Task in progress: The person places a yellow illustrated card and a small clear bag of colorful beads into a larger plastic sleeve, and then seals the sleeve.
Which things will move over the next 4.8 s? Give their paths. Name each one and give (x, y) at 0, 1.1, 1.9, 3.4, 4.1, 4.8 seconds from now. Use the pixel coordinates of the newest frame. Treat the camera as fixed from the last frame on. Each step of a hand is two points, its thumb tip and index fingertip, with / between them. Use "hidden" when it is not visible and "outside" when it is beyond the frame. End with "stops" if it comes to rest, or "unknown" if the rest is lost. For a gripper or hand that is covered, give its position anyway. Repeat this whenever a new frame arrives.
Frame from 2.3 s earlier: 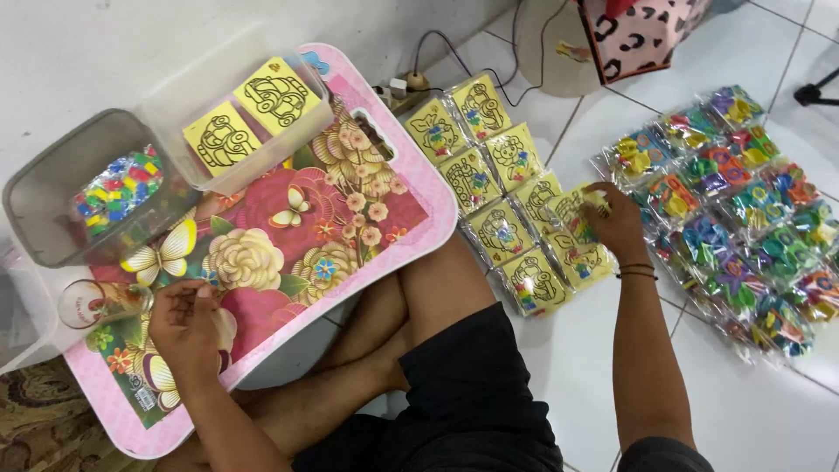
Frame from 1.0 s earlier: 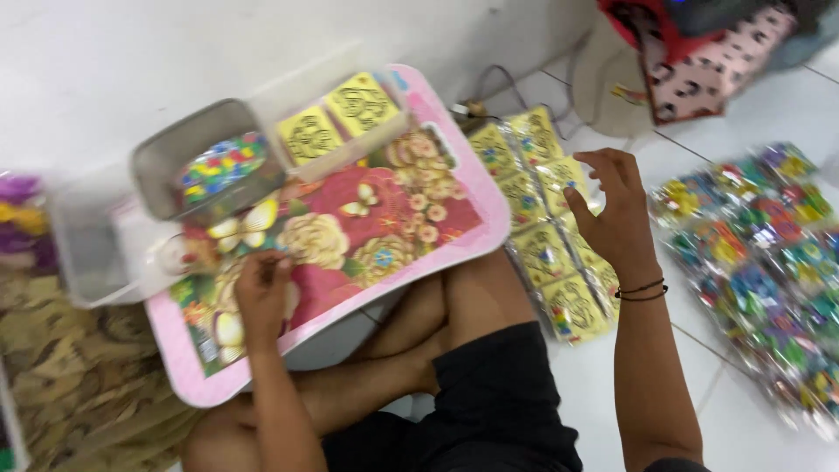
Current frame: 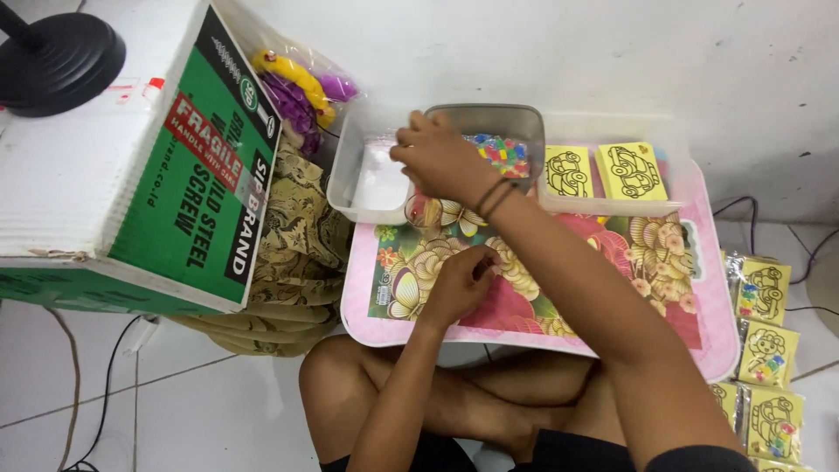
clear plastic sleeve: (384, 170) (375, 143) (539, 232) (538, 261) stops
left hand: (496, 273)/(498, 264) (486, 276)/(493, 267) (495, 234)/(513, 235) (515, 268)/(518, 264) (525, 271)/(515, 266) (526, 267)/(510, 260)
right hand: (408, 170)/(399, 160) (381, 156)/(388, 158) (551, 274)/(551, 254) (554, 270)/(548, 268) (548, 274)/(545, 272) (548, 271)/(558, 240)

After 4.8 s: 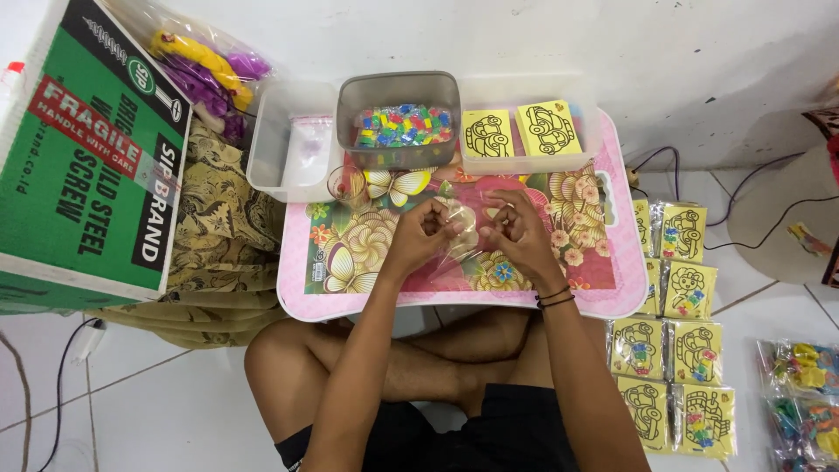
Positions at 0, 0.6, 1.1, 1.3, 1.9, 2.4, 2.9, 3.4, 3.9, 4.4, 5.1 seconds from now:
clear plastic sleeve: (468, 223) (480, 214) (471, 222) (472, 213) (472, 218) (469, 224) (463, 224) (464, 222) (463, 220) (459, 219) (451, 233)
yellow card with car drawing: (548, 128) (548, 128) (548, 128) (548, 128) (548, 128) (548, 128) (548, 128) (536, 129) (549, 104) (553, 162) (536, 182)
left hand: (460, 226)/(446, 221) (493, 229)/(478, 218) (449, 222)/(459, 211) (456, 223)/(454, 219) (459, 229)/(457, 228) (460, 229)/(457, 228) (459, 228)/(455, 227) (459, 227)/(455, 228) (456, 227)/(452, 228) (451, 225)/(448, 227) (452, 239)/(451, 234)
right hand: (479, 227)/(486, 195) (501, 229)/(480, 216) (495, 215)/(485, 211) (492, 219)/(487, 210) (494, 220)/(491, 212) (534, 191)/(518, 195) (532, 150)/(557, 133) (548, 138)/(561, 140) (573, 111)/(567, 114) (581, 177)/(583, 162) (557, 194)/(570, 171)

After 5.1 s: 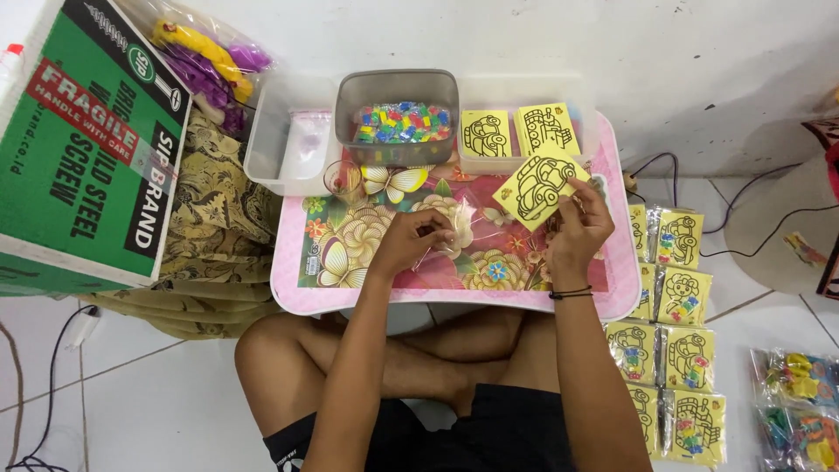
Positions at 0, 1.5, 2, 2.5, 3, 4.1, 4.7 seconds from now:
clear plastic sleeve: (454, 233) (446, 246) (459, 244) (467, 228) (477, 217) (487, 220) (485, 224)
yellow card with car drawing: (540, 185) (493, 217) (484, 233) (493, 216) (488, 212) (479, 221) (473, 224)
left hand: (454, 239)/(453, 234) (449, 229)/(452, 237) (452, 229)/(455, 235) (432, 211)/(440, 225) (448, 226)/(452, 223) (451, 228)/(448, 211) (454, 229)/(452, 206)
right hand: (560, 199)/(574, 176) (529, 213)/(529, 193) (516, 216)/(511, 200) (519, 209)/(528, 191) (524, 210)/(528, 194) (512, 225)/(518, 227) (507, 231)/(510, 226)

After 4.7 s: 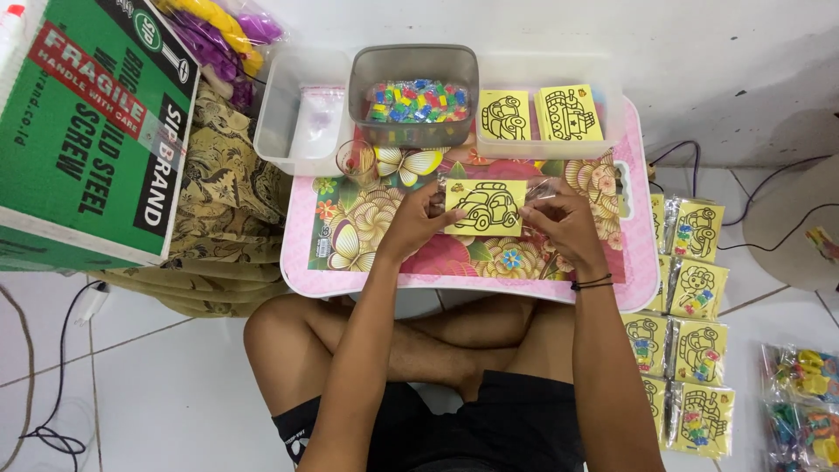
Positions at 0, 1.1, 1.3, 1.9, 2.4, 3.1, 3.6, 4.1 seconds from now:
clear plastic sleeve: (496, 207) (475, 204) (450, 209) (422, 214) (413, 211) (416, 208) (425, 209) (423, 206)
yellow card with car drawing: (485, 207) (460, 205) (432, 211) (414, 214) (411, 212) stops
thin wooden stick: hidden hidden hidden hidden hidden (355, 145) (412, 119) (491, 195)
left hand: (463, 212)/(462, 187) (444, 211)/(442, 194) (420, 220)/(414, 202) (399, 221)/(396, 205) stops
right hand: (518, 215)/(522, 210) (550, 183)/(541, 200) (555, 174)/(544, 185) (394, 158)/(371, 143) (383, 154)/(387, 158) (376, 151)/(377, 150) (423, 115)/(416, 106) (495, 193)/(494, 184)

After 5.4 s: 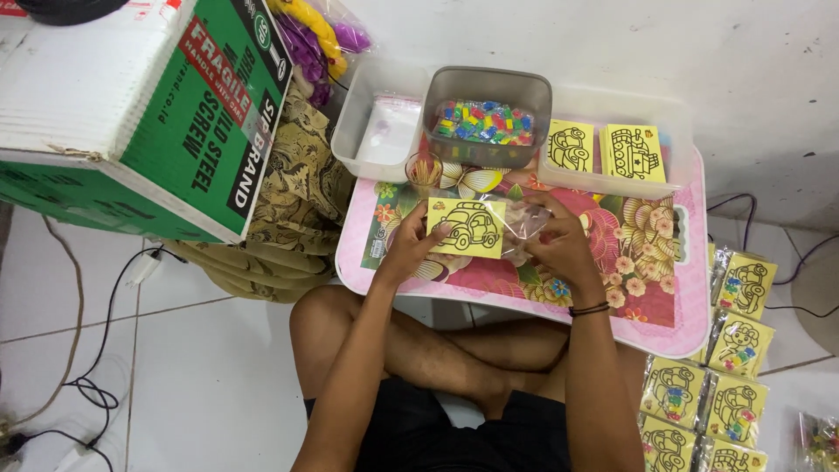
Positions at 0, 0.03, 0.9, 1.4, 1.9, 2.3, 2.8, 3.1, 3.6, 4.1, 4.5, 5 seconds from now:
clear plastic sleeve: (481, 226) (481, 226) (503, 232) (500, 228) (498, 229) (503, 226) (498, 224) (494, 223) (494, 226) stops
yellow card with car drawing: (467, 227) (467, 227) (489, 230) (486, 228) (483, 230) (488, 228) (483, 226) (480, 226) (482, 228) stops
small clear bag of colorful beads: hidden hidden hidden hidden hidden hidden hidden hidden hidden hidden (461, 135) (497, 132)
left hand: (447, 227)/(447, 208) (448, 228)/(448, 209) (486, 239)/(479, 220) (482, 244)/(475, 221) (478, 244)/(477, 223) (474, 243)/(474, 222) (473, 244)/(472, 218) (468, 231)/(467, 223) (468, 232)/(469, 219) stops
right hand: (510, 245)/(520, 236) (508, 245)/(516, 236) (548, 235)/(548, 267) (519, 256)/(513, 236) (523, 250)/(506, 236) (543, 237)/(530, 235) (578, 224)/(556, 234) (583, 221)/(559, 212) (598, 193)/(610, 182) (453, 127)/(469, 144) (457, 150)/(462, 147) (512, 133)/(505, 118)

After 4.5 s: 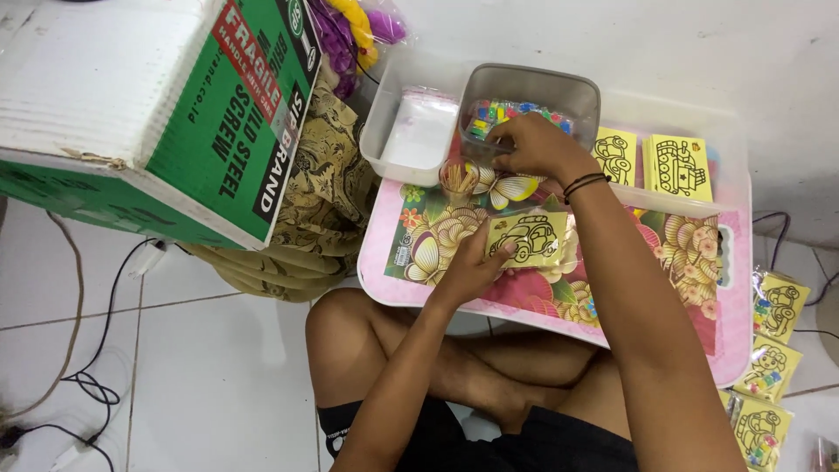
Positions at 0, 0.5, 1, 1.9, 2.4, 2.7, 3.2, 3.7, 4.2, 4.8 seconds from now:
clear plastic sleeve: (531, 240) (531, 241) (531, 239) (531, 245) (527, 257) (527, 261) (532, 263) stops
yellow card with car drawing: (524, 240) (522, 240) (516, 237) (519, 244) (515, 254) (516, 259) (521, 260) stops
small clear bag of colorful beads: (498, 139) (543, 139) (613, 247) (538, 235) (529, 245) (528, 259) (527, 257) (519, 249) stops
right hand: (494, 155)/(497, 151) (560, 141)/(552, 124) (624, 252)/(633, 234) (546, 246)/(564, 212) (538, 263)/(541, 241) (537, 276)/(539, 248) (535, 274)/(540, 248) (542, 260)/(543, 240) (544, 244)/(550, 236) (542, 252)/(549, 246)

